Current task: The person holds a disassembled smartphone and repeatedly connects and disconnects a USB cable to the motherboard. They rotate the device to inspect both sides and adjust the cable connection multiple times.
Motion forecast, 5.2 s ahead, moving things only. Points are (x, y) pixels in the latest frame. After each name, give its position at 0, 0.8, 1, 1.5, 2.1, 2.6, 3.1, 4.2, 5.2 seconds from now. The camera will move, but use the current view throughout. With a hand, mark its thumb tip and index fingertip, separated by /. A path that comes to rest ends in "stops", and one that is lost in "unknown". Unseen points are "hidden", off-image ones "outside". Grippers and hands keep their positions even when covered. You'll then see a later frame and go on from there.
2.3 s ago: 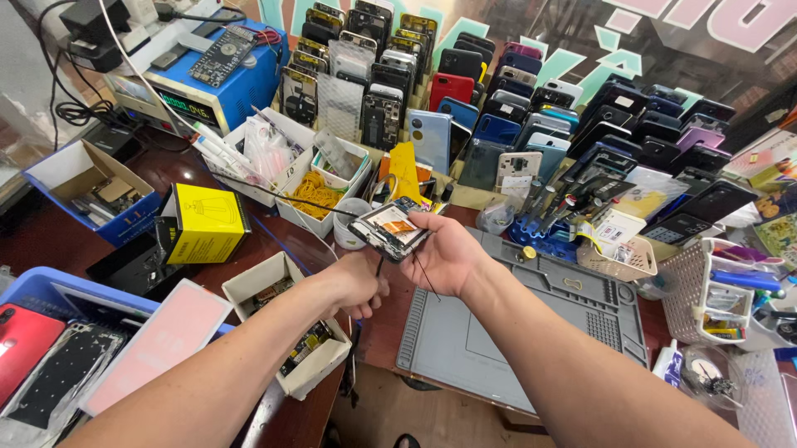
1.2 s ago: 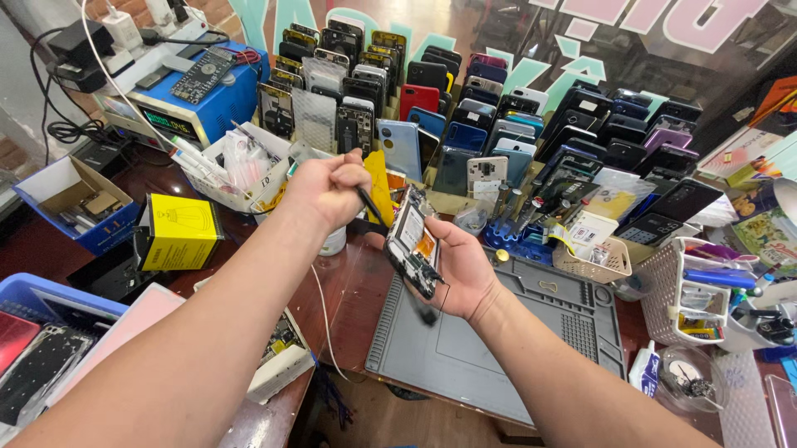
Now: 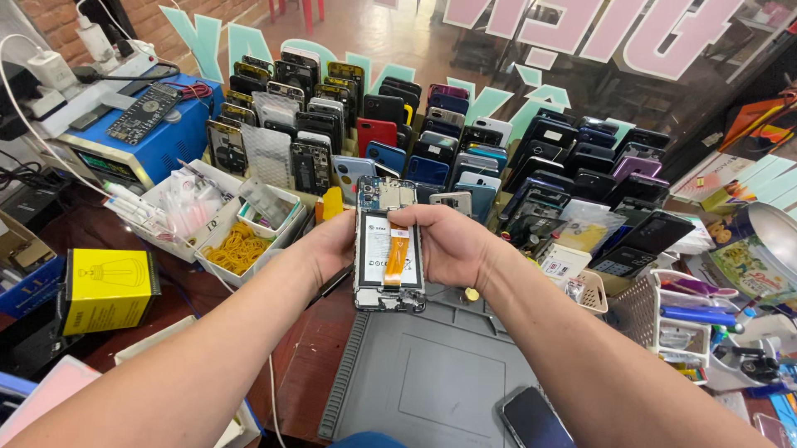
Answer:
disassembled smartphone: (389, 244) (391, 184) (347, 167) (332, 172) (357, 151) (361, 154) (362, 156) (362, 151) (360, 148)
black multi-head USB cable: (330, 284) (324, 255) (283, 263) (266, 275) (305, 257) (299, 256) (301, 254) (303, 248) (306, 246)
left hand: (380, 207)/(399, 216) (321, 170)/(337, 182) (296, 163)/(308, 188) (302, 197)/(304, 204) (346, 197)/(339, 185) (335, 188)/(333, 184) (340, 193)/(340, 182) (339, 187)/(341, 179) (340, 186)/(342, 176)
right hand: (398, 214)/(373, 225) (406, 158)/(381, 164) (357, 141)/(333, 147) (338, 147)/(319, 150) (355, 173)/(343, 169) (360, 167)/(348, 165) (359, 170)/(348, 167) (354, 192)/(349, 165) (352, 189)/(349, 167)

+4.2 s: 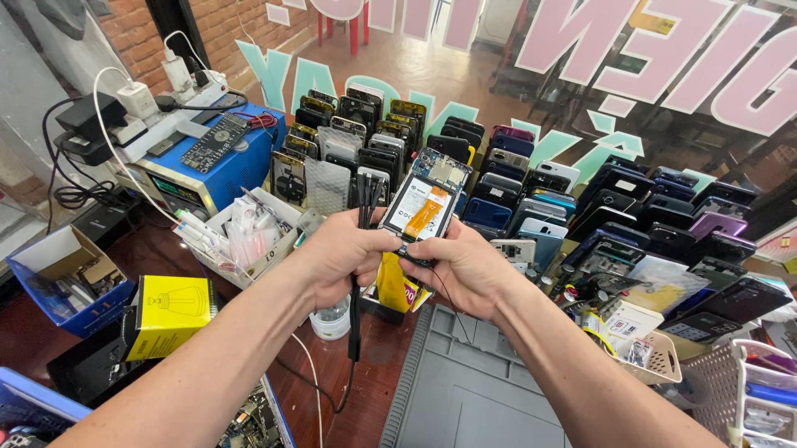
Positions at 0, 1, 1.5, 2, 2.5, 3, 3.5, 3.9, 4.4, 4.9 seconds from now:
disassembled smartphone: (425, 205) (423, 201) (450, 184) (447, 189) (448, 188) (449, 187) (449, 190) (447, 190) (426, 213) (419, 217)
black multi-head USB cable: (355, 299) (358, 297) (343, 311) (357, 314) (358, 316) (358, 318) (360, 318) (365, 323) (374, 333) (364, 343)
left hand: (398, 240)/(400, 231) (398, 238)/(402, 228) (377, 232)/(392, 242) (397, 239)/(409, 233) (399, 241)/(404, 233) (397, 242)/(406, 237) (400, 243)/(404, 236) (403, 244)/(406, 246) (374, 216)/(343, 196) (413, 202)/(415, 176)
right hand: (412, 246)/(408, 217) (410, 242)/(408, 217) (431, 217)/(435, 195) (424, 219)/(432, 199) (425, 220)/(433, 198) (422, 223)/(433, 199) (423, 227)/(433, 201) (421, 231)/(430, 203) (405, 255)/(408, 227) (389, 263)/(394, 239)

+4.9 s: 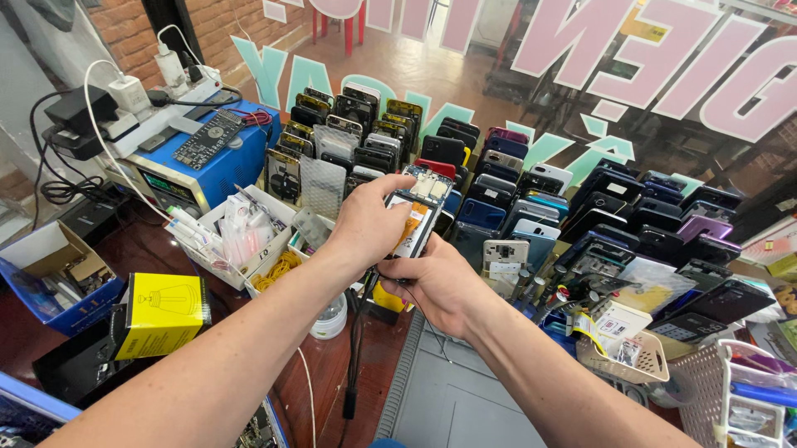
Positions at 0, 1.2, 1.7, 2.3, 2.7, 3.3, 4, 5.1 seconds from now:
disassembled smartphone: (413, 218) (392, 211) (327, 232) (311, 245) (241, 301) (139, 348) (66, 358) (138, 309)
black multi-head USB cable: (356, 342) (351, 347) (343, 403) (319, 428) outside outside outside outside
left hand: (408, 203)/(411, 177) (399, 212)/(401, 196) (308, 210)/(352, 211) (286, 222)/(325, 221) (204, 281)/(260, 263) (92, 327)/(162, 302) (19, 341)/(88, 316) (158, 345)/(141, 293)
right hand: (383, 263)/(388, 239) (409, 205)/(383, 246) (420, 196)/(392, 230) (377, 214)/(357, 249) (302, 265)/(300, 289) (226, 293)/(224, 319) (168, 300)/(166, 327) (151, 293)/(135, 308)

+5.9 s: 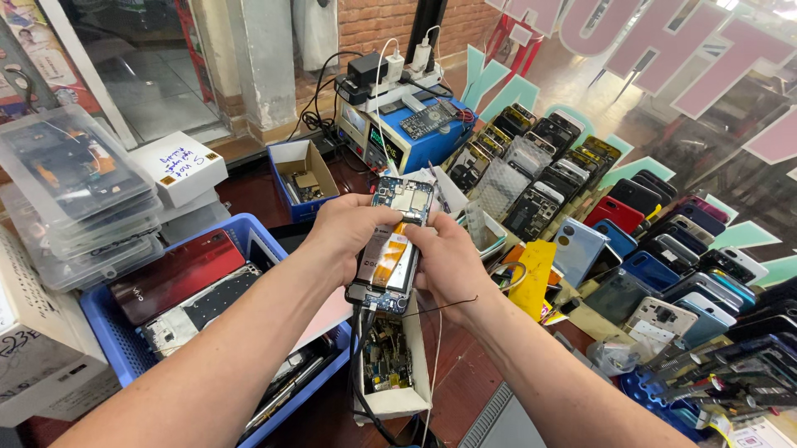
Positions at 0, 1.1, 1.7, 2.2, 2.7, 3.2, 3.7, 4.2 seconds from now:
disassembled smartphone: (391, 245) (391, 250) (393, 247) (415, 230) (399, 209) (399, 205) (394, 199) (394, 200)
black multi-head USB cable: (357, 373) (359, 375) (362, 373) (374, 365) (391, 345) (391, 342) (390, 335) (390, 335)
left hand: (398, 213)/(394, 208) (401, 219)/(385, 209) (409, 215)/(398, 207) (412, 281)/(421, 258) (405, 256)/(413, 237) (407, 251)/(413, 234) (401, 244)/(406, 227) (404, 243)/(408, 226)
right hand: (410, 225)/(403, 221) (413, 227)/(399, 224) (418, 222)/(402, 217) (438, 208)/(425, 211) (418, 246)/(416, 248) (418, 245)/(417, 245) (420, 238)/(413, 238) (419, 239)/(415, 237)

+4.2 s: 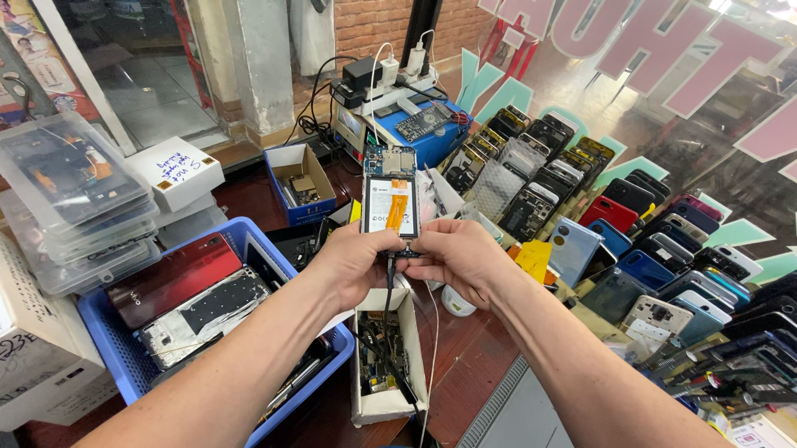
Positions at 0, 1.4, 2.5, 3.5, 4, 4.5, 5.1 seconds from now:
disassembled smartphone: (390, 202) (389, 209) (391, 218) (399, 222) (393, 223) (388, 226) (401, 241)
black multi-head USB cable: (387, 336) (383, 339) (384, 349) (377, 351) (378, 355) (371, 354) (364, 370)
left hand: (400, 244)/(404, 227) (402, 247)/(404, 232) (401, 257)/(405, 238) (402, 266)/(407, 241) (399, 261)/(404, 245) (376, 209)/(379, 228) (389, 222)/(367, 239)
right hand: (415, 240)/(412, 238) (409, 248)/(405, 250) (409, 254)/(405, 254) (411, 257)/(402, 245) (409, 267)/(399, 245) (397, 264)/(392, 249) (427, 220)/(419, 219)

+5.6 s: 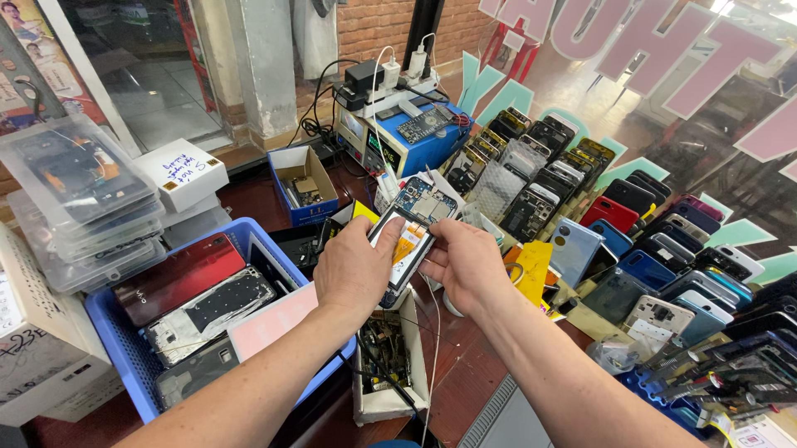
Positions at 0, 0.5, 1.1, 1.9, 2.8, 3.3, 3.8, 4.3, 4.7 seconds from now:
disassembled smartphone: (406, 240) (422, 234) (411, 221) (369, 232) (372, 231) (362, 208) (364, 200) (362, 203) (370, 187)
black multi-head USB cable: (367, 367) (366, 369) (364, 361) (361, 370) (361, 368) (378, 332) (378, 330) (380, 328) (364, 337)
left hand: (399, 220)/(376, 241) (431, 270)/(428, 211) (419, 240)/(412, 205) (353, 208)/(392, 214) (358, 208)/(398, 212) (355, 188)/(373, 183) (361, 184)/(377, 178) (362, 186)/(379, 176) (390, 185)/(379, 163)
right hand: (437, 225)/(429, 225) (438, 232)/(428, 234) (430, 219)/(418, 232) (439, 215)/(422, 228) (430, 222)/(419, 233) (358, 277)/(365, 290) (360, 269)/(365, 287) (355, 268)/(367, 282) (364, 260)/(369, 220)

